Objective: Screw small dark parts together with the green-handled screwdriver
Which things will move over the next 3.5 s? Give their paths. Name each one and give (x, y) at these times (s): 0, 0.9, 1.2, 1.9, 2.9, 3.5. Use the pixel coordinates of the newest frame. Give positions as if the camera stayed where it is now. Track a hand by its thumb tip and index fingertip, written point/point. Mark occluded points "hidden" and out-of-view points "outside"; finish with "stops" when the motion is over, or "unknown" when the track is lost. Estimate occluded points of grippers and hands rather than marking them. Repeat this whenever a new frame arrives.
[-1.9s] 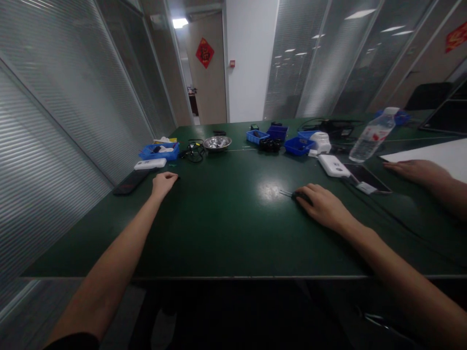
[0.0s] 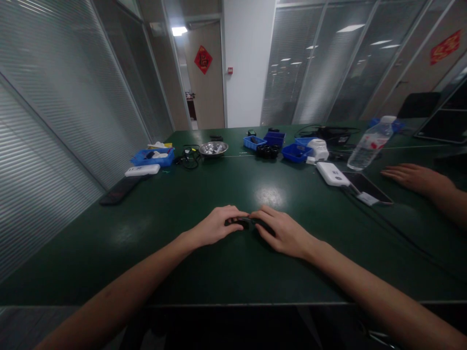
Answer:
green-handled screwdriver: (257, 222) (273, 203) (269, 202) (270, 197) (252, 217) (252, 222)
small black part: (236, 222) (235, 214) (182, 191) (171, 192) (226, 214) (226, 216)
left hand: (243, 228)/(252, 216) (235, 218)/(239, 212) (186, 194)/(190, 188) (175, 188)/(176, 187) (231, 194)/(236, 183) (230, 195)/(236, 187)
right hand: (259, 228)/(250, 220) (272, 205)/(266, 201) (270, 202)/(265, 199) (268, 192)/(263, 189) (248, 196)/(243, 194) (247, 199)/(242, 196)

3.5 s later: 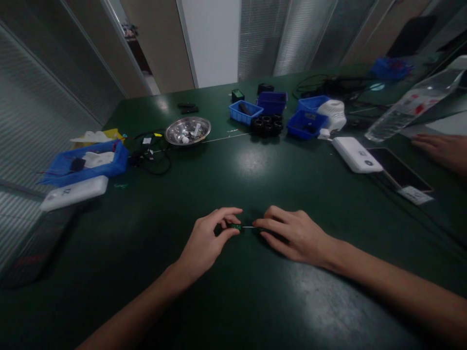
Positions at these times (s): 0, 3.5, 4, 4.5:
green-handled screwdriver: (260, 229) (278, 223) stops
small black part: (226, 227) (240, 240) stops
tiny green part: (236, 227) (247, 225) stops

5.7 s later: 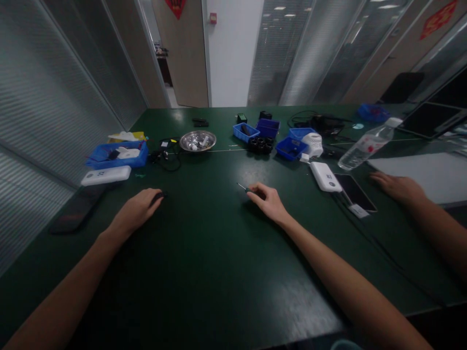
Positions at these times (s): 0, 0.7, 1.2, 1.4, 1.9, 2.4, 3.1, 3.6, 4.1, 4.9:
green-handled screwdriver: (250, 192) (250, 193) (250, 193) (251, 193) (250, 193) (249, 192) (249, 193) (248, 194) (248, 193) (245, 206)
small black part: (160, 195) (152, 189) (153, 191) (152, 190) (145, 191) (146, 189) (147, 189) (148, 190) (149, 189) (218, 218)
left hand: (161, 202)/(163, 194) (155, 194)/(153, 187) (154, 194)/(156, 187) (152, 194)/(154, 188) (144, 194)/(147, 187) (143, 194)/(148, 186) (144, 192)/(148, 188) (143, 192)/(149, 189) (144, 193)/(149, 188) (216, 220)/(223, 216)
right hand: (249, 194)/(249, 194) (250, 196)/(250, 196) (250, 195)/(250, 195) (250, 195)/(250, 195) (250, 195)/(250, 195) (249, 196)/(249, 195) (249, 196)/(249, 196) (249, 196)/(249, 196) (249, 196)/(249, 196) (243, 210)/(242, 204)

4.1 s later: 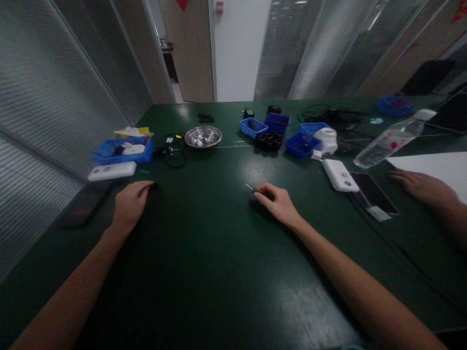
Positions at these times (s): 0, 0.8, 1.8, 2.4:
green-handled screwdriver: (255, 192) (252, 204) (249, 213) (248, 215)
small black part: (153, 186) (224, 216) stops
left hand: (148, 189)/(154, 184) (222, 219)/(229, 215) (228, 218)/(230, 213) (227, 216)/(229, 214)
right hand: (256, 194)/(256, 194) (250, 209)/(249, 203) (251, 218)/(245, 212) (250, 219)/(243, 214)

